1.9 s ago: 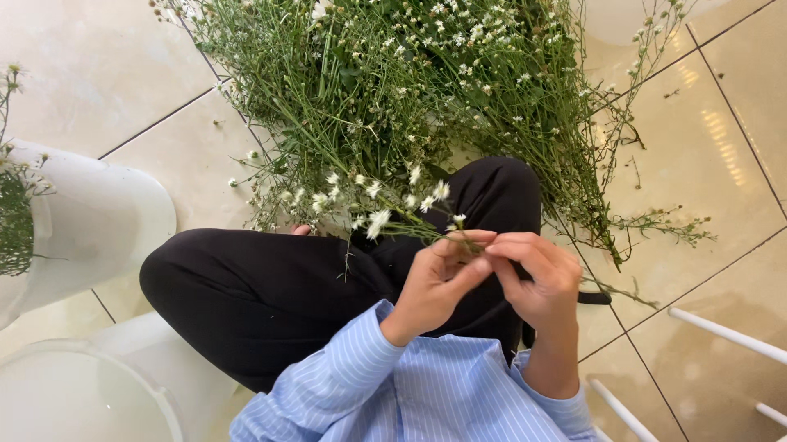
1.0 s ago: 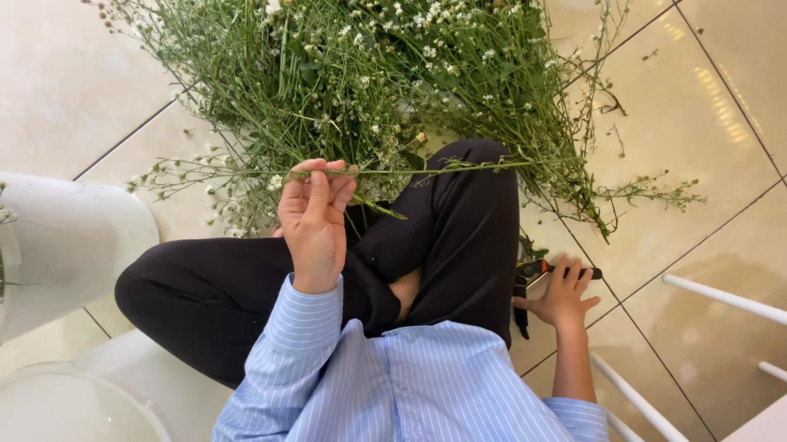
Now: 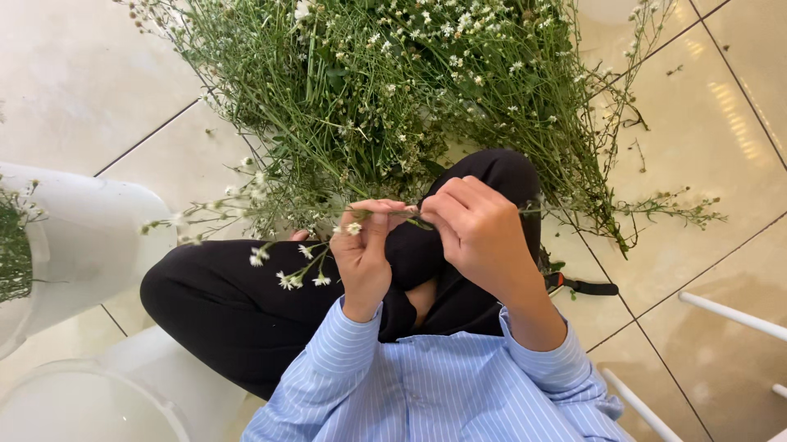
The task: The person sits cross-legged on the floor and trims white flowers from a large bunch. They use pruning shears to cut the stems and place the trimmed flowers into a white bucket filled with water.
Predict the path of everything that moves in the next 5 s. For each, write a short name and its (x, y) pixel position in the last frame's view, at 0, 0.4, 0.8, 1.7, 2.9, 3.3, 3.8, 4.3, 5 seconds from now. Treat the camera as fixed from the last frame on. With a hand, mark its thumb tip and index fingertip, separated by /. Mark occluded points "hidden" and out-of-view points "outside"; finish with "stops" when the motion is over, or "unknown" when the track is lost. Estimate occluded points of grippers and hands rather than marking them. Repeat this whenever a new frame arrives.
white flower stem: (363, 211) (345, 189) (348, 183) (347, 188) (332, 187) (326, 183) (324, 184) (331, 187) (335, 193)
black and red pruning shears: (553, 282) (553, 282) (553, 282) (635, 309) (580, 248) (571, 241) (591, 313) (574, 304) (574, 304)
left hand: (382, 209)/(392, 212) (326, 192)/(332, 188) (319, 186)/(324, 180) (293, 190)/(296, 183) (296, 183)/(301, 174) (289, 179)/(293, 169) (286, 181)/(291, 175) (298, 184)/(301, 174) (309, 193)/(314, 187)
right hand: (421, 204)/(424, 217) (646, 142)/(659, 118) (531, 305)/(585, 266) (590, 324)/(580, 293) (559, 274)/(562, 266) (551, 267)/(563, 260) (573, 333)/(574, 313) (566, 253)/(580, 234) (541, 199)/(533, 198)

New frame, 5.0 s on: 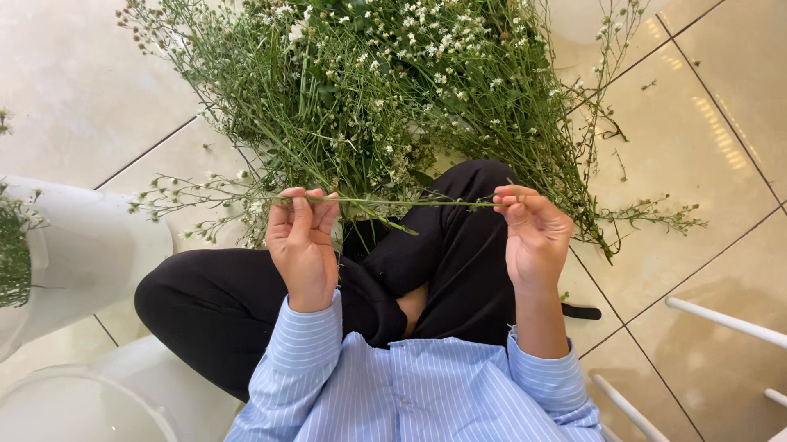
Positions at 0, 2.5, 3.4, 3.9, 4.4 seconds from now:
white flower stem: (320, 199) outside outside outside hidden
left hand: (295, 199)/(300, 194) outside (14, 332)/(11, 298) outside outside
right hand: (515, 202)/(507, 202) (385, 315)/(386, 312) (387, 308)/(386, 300) (401, 302)/(399, 294) (466, 230)/(472, 251)

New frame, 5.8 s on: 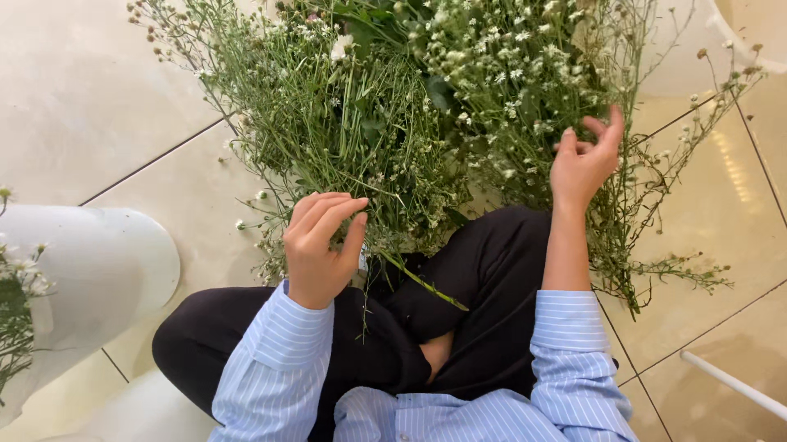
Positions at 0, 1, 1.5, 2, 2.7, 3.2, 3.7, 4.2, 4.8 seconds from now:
bunch of white flowers: (547, 86) (562, 89) (625, 100) (571, 106) (647, 92) (779, 127) (733, 128) (444, 146) (486, 141)
left hand: (360, 211)/(368, 200) (356, 218)/(367, 213) (458, 272)/(465, 245) (553, 222)/(549, 219) (638, 348)/(572, 219) outside/(569, 373) (701, 389)/(631, 268) (664, 286)/(642, 236) (657, 274)/(636, 238)
right hand: (573, 132)/(612, 108) (561, 154)/(586, 122) (638, 185)/(636, 173) (614, 236)/(603, 189) (655, 226)/(680, 227) (751, 237)/(772, 230) (701, 252)/(731, 237) (619, 285)/(630, 269) (633, 312)/(646, 285)

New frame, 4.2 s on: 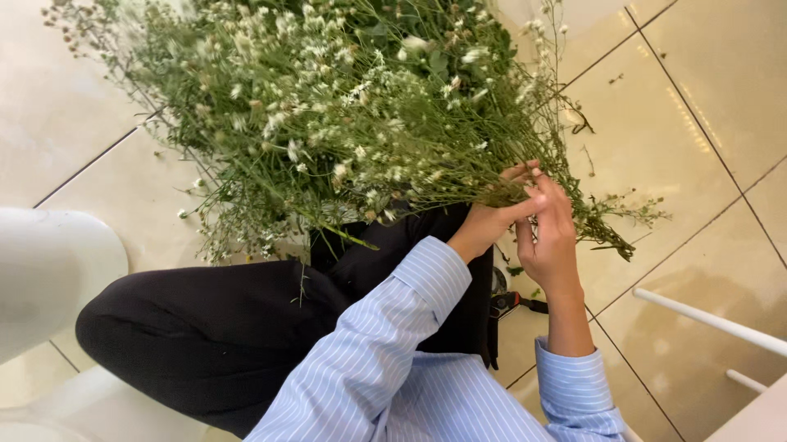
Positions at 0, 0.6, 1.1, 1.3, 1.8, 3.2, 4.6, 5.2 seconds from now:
bunch of white flowers: (381, 123) (427, 107) (410, 123) (391, 141) (368, 187) (381, 103) (315, 151) (306, 152)
left hand: (549, 197)/(538, 162) (548, 190)/(538, 167) (547, 215)/(541, 200) (545, 238)/(542, 220) (545, 267)/(528, 255) (486, 216)/(480, 154) (467, 233)/(435, 190) (457, 236)/(444, 204)
right hand: (522, 210)/(528, 192) (549, 240)/(553, 210) (539, 235)/(552, 217) (533, 236)/(565, 209) (547, 271)/(572, 248) (582, 214)/(586, 215) (586, 201)/(579, 204) (611, 194)/(601, 197)

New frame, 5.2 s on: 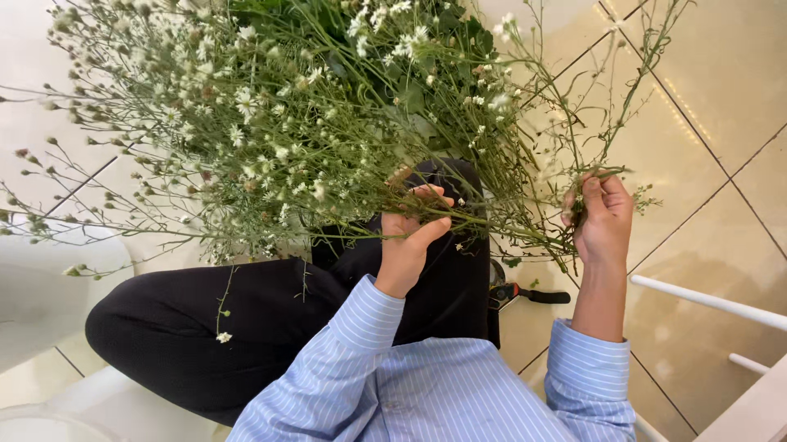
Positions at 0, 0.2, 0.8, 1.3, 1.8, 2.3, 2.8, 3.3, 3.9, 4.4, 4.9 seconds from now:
bunch of white flowers: (301, 141) (300, 141) (293, 149) (354, 103) stops
white flower stem: (578, 135) (578, 129) (584, 134) (587, 132) (580, 140) (503, 161) (429, 154) (442, 203) (390, 188) (310, 189) (296, 187)
left hand: (449, 219)/(434, 189) (442, 223)/(419, 183) (440, 224)/(424, 195) (509, 276)/(500, 267) (384, 117)/(349, 88) (473, 175)/(483, 138) (419, 163)/(427, 139) (556, 222)/(552, 201) (439, 186)/(464, 187) (339, 176)/(375, 170) (319, 179)/(347, 157)
right hand: (594, 174)/(585, 178) (591, 177)/(584, 181) (584, 199)/(582, 197) (584, 199)/(582, 208) (584, 219)/(601, 215) (571, 208)/(573, 221) (573, 201)/(575, 200) (561, 209)/(572, 207) (555, 201)/(548, 197) (494, 228)/(514, 208) (479, 187)/(492, 163)

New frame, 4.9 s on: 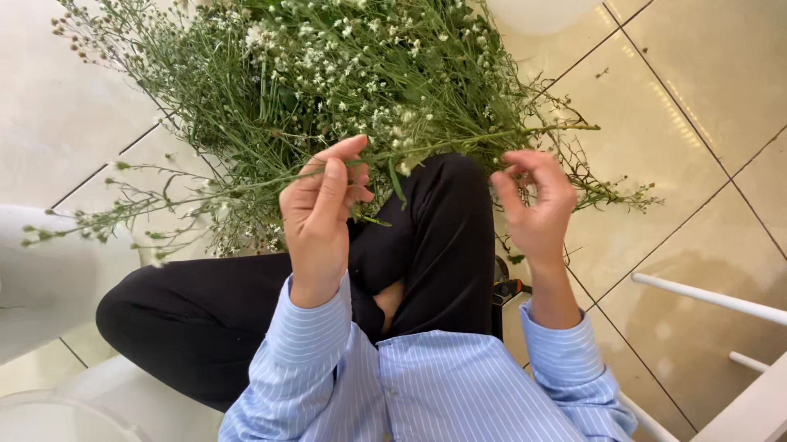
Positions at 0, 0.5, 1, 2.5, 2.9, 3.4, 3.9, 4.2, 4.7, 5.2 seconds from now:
white flower stem: (314, 172) (325, 201) (312, 211) (284, 209) (238, 202) (233, 191) (261, 190) (274, 192) (256, 200) (238, 204)
left hand: (337, 164)/(363, 144) (343, 191)/(368, 174) (325, 202)/(353, 191) (269, 208)/(298, 202) (222, 213)/(245, 204) (224, 202)/(244, 184) (247, 196)/(263, 181) (260, 197)/(275, 182) (238, 211)/(257, 189) (218, 215)/(238, 194)
right hand: (488, 178)/(501, 155) (446, 196)/(468, 195) (426, 166)/(428, 172) (442, 128)/(435, 141) (561, 82)/(547, 79) (449, 111)/(446, 88) (550, 225)/(549, 227) (495, 306)/(527, 268) (442, 193)/(455, 164) (455, 165)/(457, 137)

